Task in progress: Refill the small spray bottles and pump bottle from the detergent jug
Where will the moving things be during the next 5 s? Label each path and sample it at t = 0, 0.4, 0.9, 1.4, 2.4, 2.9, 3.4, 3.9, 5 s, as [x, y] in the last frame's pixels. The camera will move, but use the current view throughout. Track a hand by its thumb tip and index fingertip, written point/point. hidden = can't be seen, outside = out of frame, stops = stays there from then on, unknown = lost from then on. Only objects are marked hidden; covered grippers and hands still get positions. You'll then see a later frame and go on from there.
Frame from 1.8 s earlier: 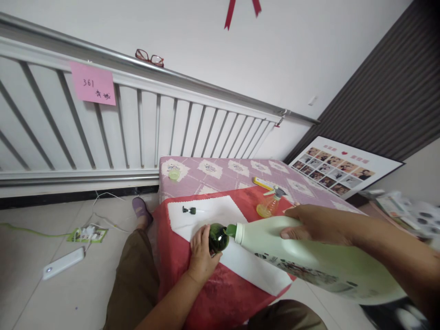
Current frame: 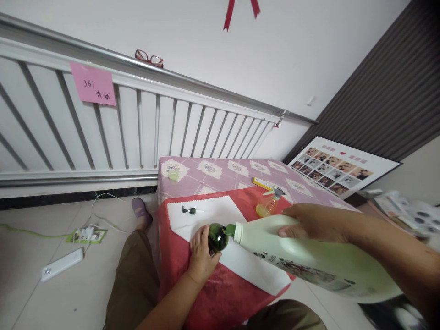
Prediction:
pale green detergent jug: [311, 257] [310, 256] [310, 256] [312, 257] [264, 225] [252, 217] [253, 220] [260, 219] [257, 216]
left hand: [215, 252]/[207, 226] [215, 252]/[207, 226] [215, 252]/[207, 226] [216, 251]/[207, 226] [214, 250]/[203, 226] [214, 252]/[202, 226] [214, 246]/[201, 226] [204, 238]/[197, 224] [194, 215]/[196, 208]

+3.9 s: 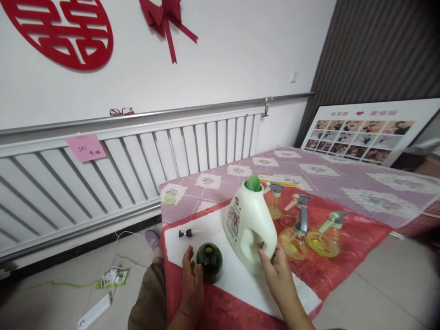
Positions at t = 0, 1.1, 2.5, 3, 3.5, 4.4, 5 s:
dark pump head with tube: [186, 233] [189, 233] [207, 247] [207, 242] [207, 237] [202, 243] [203, 243]
left hand: [195, 263]/[189, 248] [189, 237]/[191, 229] [204, 236]/[204, 239] [210, 244]/[210, 245] [196, 245]/[212, 239] unknown
right hand: [260, 248]/[261, 240] [281, 287]/[282, 276] [260, 286]/[255, 270] unknown

